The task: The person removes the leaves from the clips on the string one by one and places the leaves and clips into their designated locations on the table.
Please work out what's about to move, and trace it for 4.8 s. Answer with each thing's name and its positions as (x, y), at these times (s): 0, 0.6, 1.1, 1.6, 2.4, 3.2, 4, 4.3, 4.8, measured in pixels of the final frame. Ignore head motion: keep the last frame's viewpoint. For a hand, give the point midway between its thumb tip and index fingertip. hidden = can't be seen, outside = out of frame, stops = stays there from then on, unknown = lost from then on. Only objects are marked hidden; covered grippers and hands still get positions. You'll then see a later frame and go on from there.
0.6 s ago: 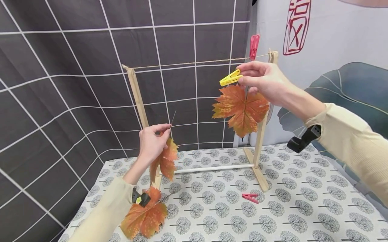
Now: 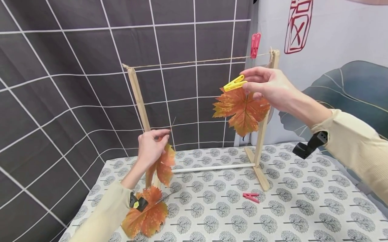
yellow clothespin: (235, 84) (238, 90) (240, 97) (241, 103) (242, 117) (244, 130) (245, 142) (247, 147) (249, 156)
orange maple leaf: (163, 165) (161, 172) (159, 180) (154, 188) (150, 195) (147, 203) (145, 207) (144, 209) (143, 212)
left hand: (171, 133) (170, 139) (169, 143) (168, 149) (166, 157) (165, 166) (163, 173) (162, 175) (162, 178)
right hand: (245, 80) (247, 87) (249, 93) (251, 100) (251, 114) (254, 129) (256, 143) (256, 148) (258, 157)

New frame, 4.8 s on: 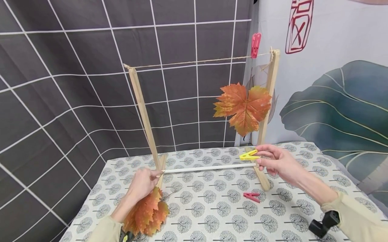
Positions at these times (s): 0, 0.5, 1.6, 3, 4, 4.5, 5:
yellow clothespin: (249, 156) (252, 166) (253, 190) (255, 202) (258, 209) stops
left hand: (163, 178) (163, 181) (164, 186) (166, 189) (166, 192) (169, 188) (177, 171)
right hand: (259, 157) (262, 167) (261, 191) (262, 203) (266, 198) (269, 186) (275, 159)

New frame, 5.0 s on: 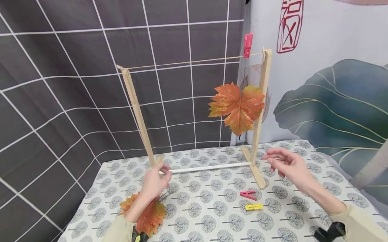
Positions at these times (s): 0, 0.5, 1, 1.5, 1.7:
left hand: (173, 172) (192, 155) (209, 134) (223, 111) (226, 107)
right hand: (270, 157) (273, 129) (275, 106) (276, 87) (279, 79)

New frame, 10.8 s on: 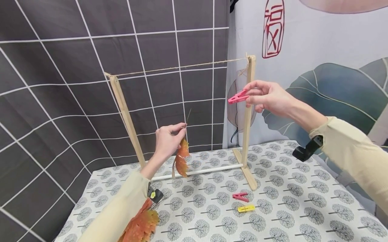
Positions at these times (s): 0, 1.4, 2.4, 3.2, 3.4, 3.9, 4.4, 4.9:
orange maple leaf: (181, 158) (168, 175) (153, 192) (144, 203) (141, 204) (135, 210) (131, 216) (130, 222)
pink clothespin: (239, 97) (250, 118) (252, 132) (254, 147) (255, 152) (256, 163) (258, 174) (260, 186)
left hand: (188, 126) (179, 145) (169, 158) (165, 167) (163, 169) (159, 172) (154, 180) (152, 186)
right hand: (248, 96) (259, 117) (262, 132) (262, 148) (264, 153) (265, 164) (267, 175) (269, 187)

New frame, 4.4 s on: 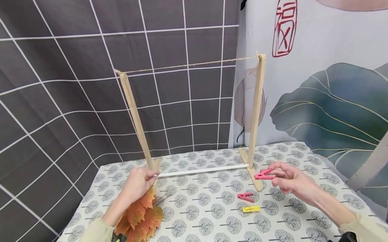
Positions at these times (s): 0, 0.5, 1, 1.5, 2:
orange maple leaf: (136, 211) (135, 217) (134, 220) stops
pink clothespin: (265, 175) (266, 187) (264, 200) (264, 207) (263, 210)
left hand: (160, 177) (157, 183) (155, 190) (155, 195) (156, 198)
right hand: (274, 177) (275, 189) (273, 202) (273, 210) (272, 213)

